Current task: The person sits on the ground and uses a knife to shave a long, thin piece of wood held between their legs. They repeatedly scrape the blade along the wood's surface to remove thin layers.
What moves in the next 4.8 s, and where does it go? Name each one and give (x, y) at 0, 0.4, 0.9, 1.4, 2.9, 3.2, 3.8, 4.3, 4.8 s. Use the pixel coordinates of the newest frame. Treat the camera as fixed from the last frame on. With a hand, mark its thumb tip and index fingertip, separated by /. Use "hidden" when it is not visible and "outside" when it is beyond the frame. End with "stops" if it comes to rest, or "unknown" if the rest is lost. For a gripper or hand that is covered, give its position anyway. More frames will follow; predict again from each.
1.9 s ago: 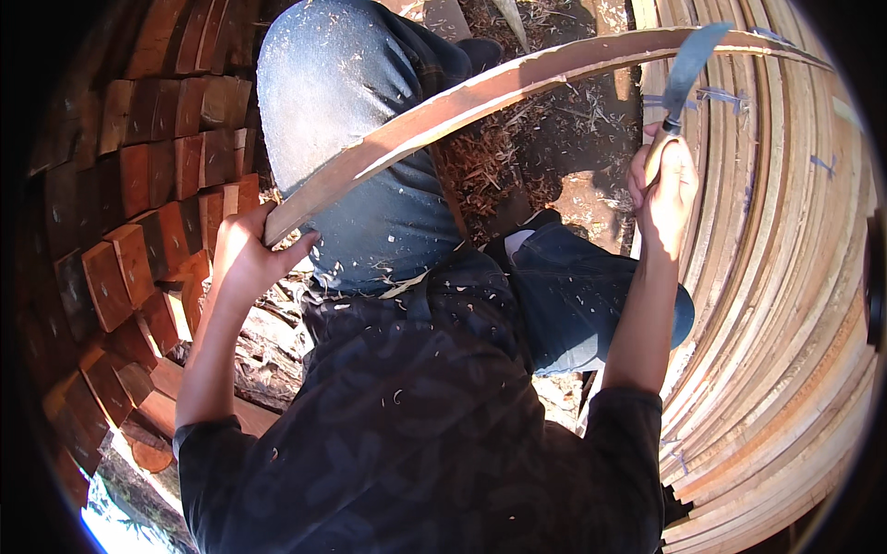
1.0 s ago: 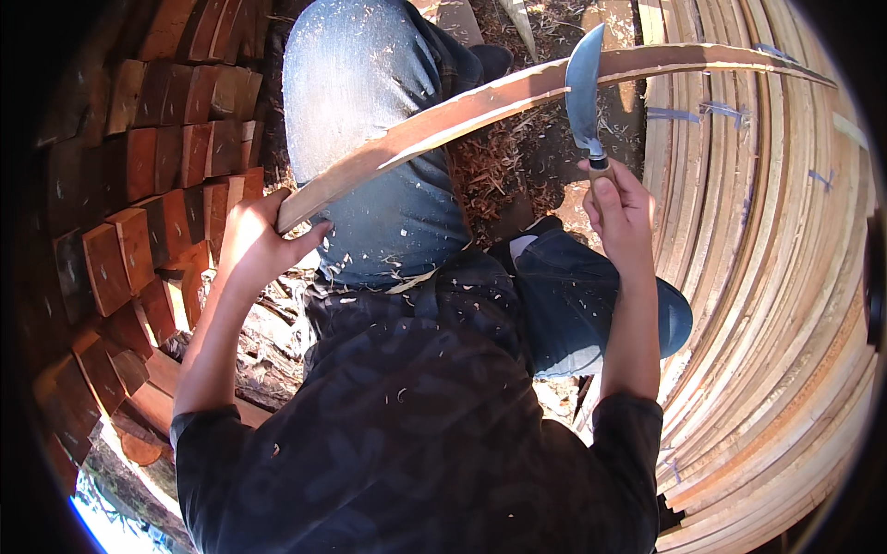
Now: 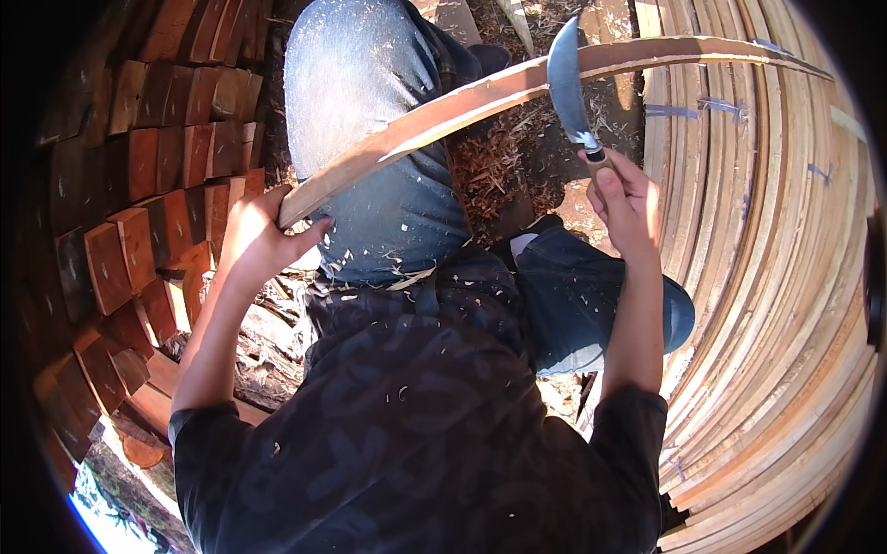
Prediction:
long thin wooden strip: (506, 87) (481, 94) (510, 84) (566, 65) (604, 121) (608, 114) (569, 125) (563, 134) (556, 130)
curved knife with wooden handle: (577, 122) (527, 134) (626, 124) (571, 196) (538, 196) (593, 163) (597, 191) (545, 192) (546, 177)
left hand: (325, 222)/(300, 203) (326, 227)/(302, 206) (324, 220)/(301, 195) (289, 229)/(290, 221) (366, 265)/(328, 254) (367, 256)/(330, 250) (370, 262)/(338, 237) (366, 250)/(337, 238) (359, 245)/(334, 235)
right hand: (608, 161)/(585, 148) (574, 173)/(555, 161) (600, 166)/(588, 161) (554, 234)/(551, 234) (543, 238)/(559, 218) (571, 205)/(587, 194) (578, 229)/(594, 216) (574, 240)/(569, 212) (585, 214)/(587, 189)

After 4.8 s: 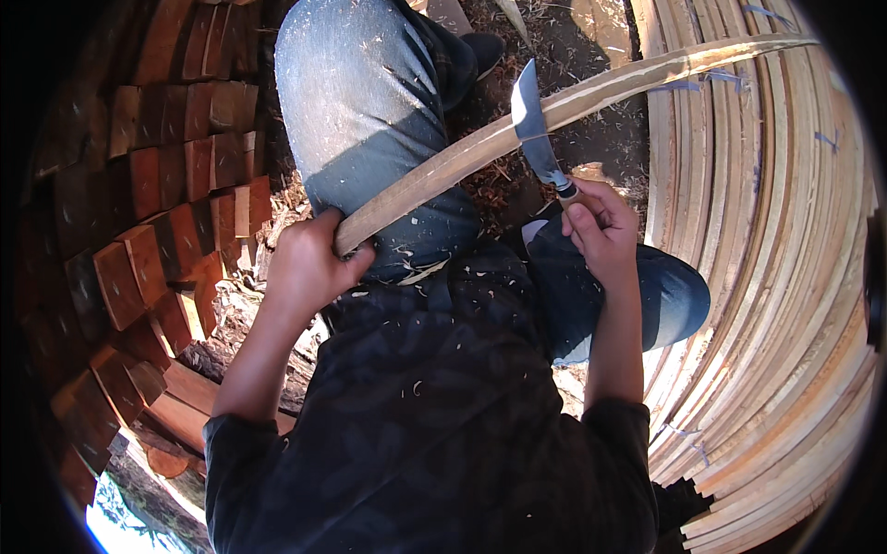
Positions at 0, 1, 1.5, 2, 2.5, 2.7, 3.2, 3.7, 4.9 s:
long thin wooden strip: (552, 112) (513, 130) (539, 118) (531, 121) (529, 122) (540, 116) (540, 121) (518, 129) (490, 111)
curved knife with wooden handle: (546, 161) (539, 174) (524, 182) (513, 189) (495, 194) (524, 178) (523, 182) (496, 199) (568, 159)
left hand: (363, 245)/(337, 237) (362, 241)/(339, 235) (366, 245)/(340, 235) (367, 245)/(340, 235) (367, 245)/(341, 234) (367, 245)/(343, 232) (355, 261)/(328, 251) (323, 278)/(314, 267) (288, 273)/(272, 267)
right hand: (590, 195)/(589, 169) (564, 221)/(570, 193) (534, 236)/(539, 203) (540, 235)/(544, 203) (525, 237)/(524, 207) (531, 234)/(533, 205) (543, 230)/(539, 207) (534, 246)/(534, 218) (538, 231)/(528, 205)

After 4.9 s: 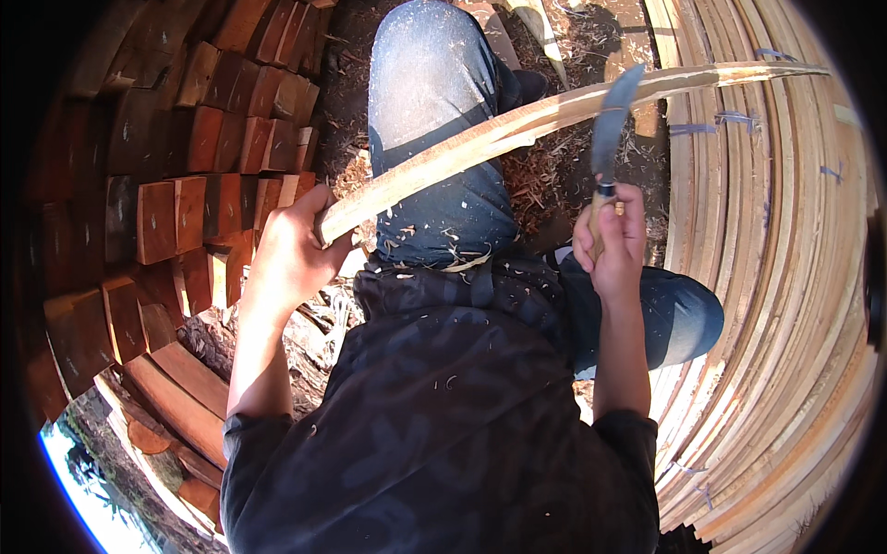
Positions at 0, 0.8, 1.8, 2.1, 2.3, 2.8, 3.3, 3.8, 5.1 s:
long thin wooden strip: (543, 118) (532, 121) (521, 125) (526, 128) (534, 128) (516, 133) (553, 122) (547, 133) (538, 131)
curved knife with wooden handle: (603, 161) (571, 158) (552, 153) (555, 173) (602, 165) (550, 176) (544, 185) (635, 177) (568, 180)
left hand: (346, 232)/(333, 222) (342, 240)/(337, 219) (354, 233)/(343, 226) (364, 252)/(350, 236) (368, 260)/(358, 235) (372, 266)/(361, 237) (379, 272)/(363, 242) (384, 276)/(362, 247) (387, 270)/(371, 237)
right hand: (577, 220)/(569, 200) (580, 215)/(574, 187) (575, 203)/(562, 167) (588, 210)/(569, 183) (611, 205)/(593, 174) (589, 219)/(575, 187) (585, 217)/(550, 221) (634, 212)/(591, 205) (608, 218)/(573, 210)

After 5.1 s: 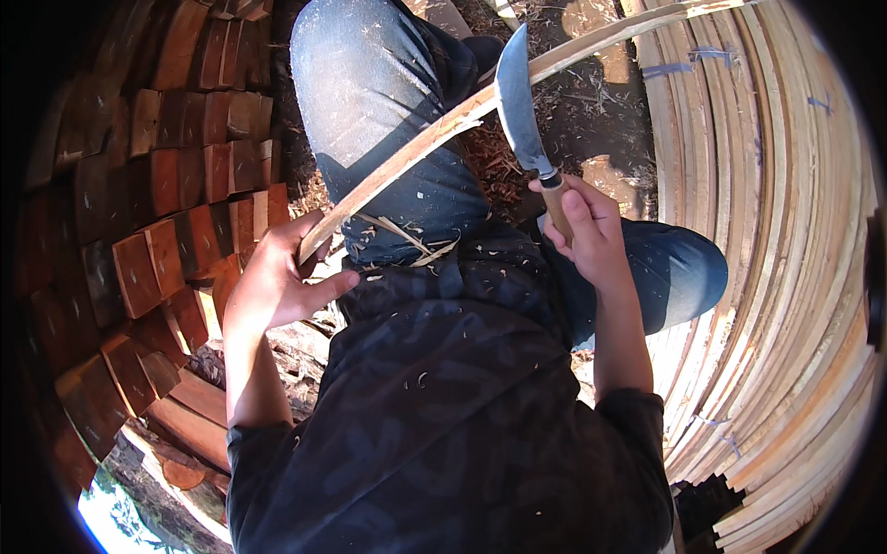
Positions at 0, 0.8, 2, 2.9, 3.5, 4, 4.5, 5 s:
long thin wooden strip: (489, 98) (473, 113) (636, 63) (687, 31) (691, 35) (610, 69) (603, 22) (591, 1)
curved knife with wooden handle: (531, 147) (511, 171) (631, 86) (617, 84) (616, 85) (641, 83) (552, 106) (463, 146)
left hand: (354, 278)/(332, 248) (358, 281)/(339, 240) (495, 60)/(545, 18) (663, 60)/(632, 57) (636, 52)/(614, 11) (375, 295)/(333, 253) (323, 235)/(311, 231) (323, 195)/(318, 183)
right hand: (583, 182)/(542, 179) (561, 203)/(514, 203) (560, 90)/(574, 100) (543, 104)/(557, 103) (541, 98)/(556, 79) (562, 99)/(585, 101) (548, 158)/(551, 163) (520, 176)/(507, 164)

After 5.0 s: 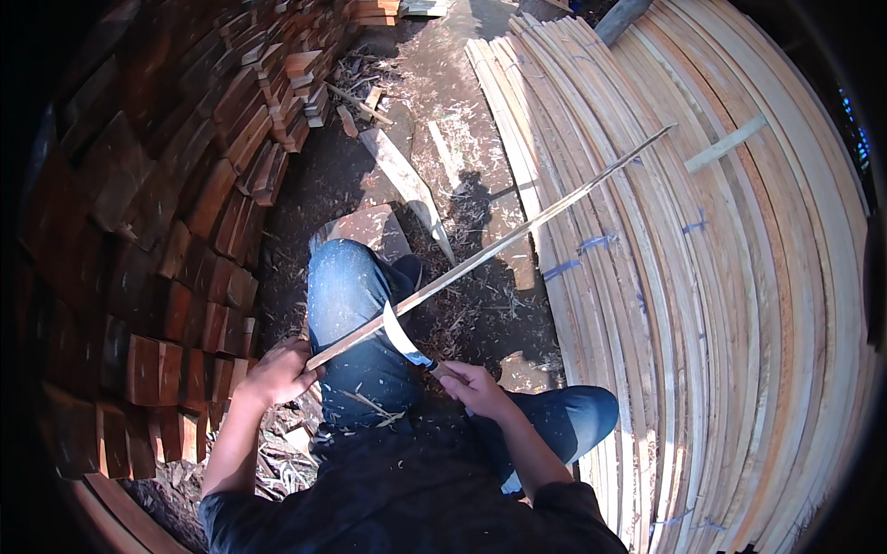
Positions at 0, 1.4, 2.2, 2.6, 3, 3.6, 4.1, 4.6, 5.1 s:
long thin wooden strip: (493, 249) (432, 299) (424, 306) (429, 301) (427, 300) (428, 301) (425, 303) (418, 307) (414, 311)
curved knife with wooden handle: (413, 353) (418, 358) (487, 316) (429, 341) (430, 348) (432, 344) (425, 341) (372, 403) (443, 333)
right hand: (450, 371)/(441, 364) (456, 376)/(444, 367) (470, 361)/(460, 347) (460, 365)/(449, 353) (465, 368)/(434, 371) (463, 364)/(434, 372) (458, 361)/(436, 363) (419, 410)/(408, 400) (463, 367)/(454, 353)

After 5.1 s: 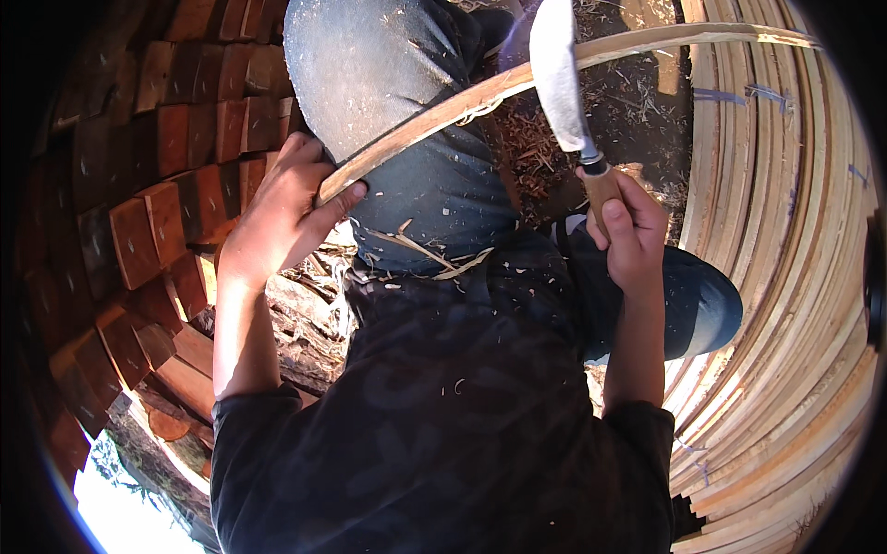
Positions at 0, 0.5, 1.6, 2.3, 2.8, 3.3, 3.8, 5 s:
long thin wooden strip: (524, 78) (544, 69) (536, 68) (541, 70) (503, 83) (533, 70) (531, 72) (527, 76)
curved knife with wooden handle: (572, 127) (534, 132) (531, 145) (533, 135) (550, 133) (528, 151) (527, 144) (567, 136)
right hand: (596, 202)/(584, 167) (575, 195)/(555, 163) (582, 200)/(526, 187) (566, 206)/(551, 177) (575, 206)/(559, 175) (559, 222)/(555, 189) (573, 205)/(550, 182) (603, 195)/(545, 184)

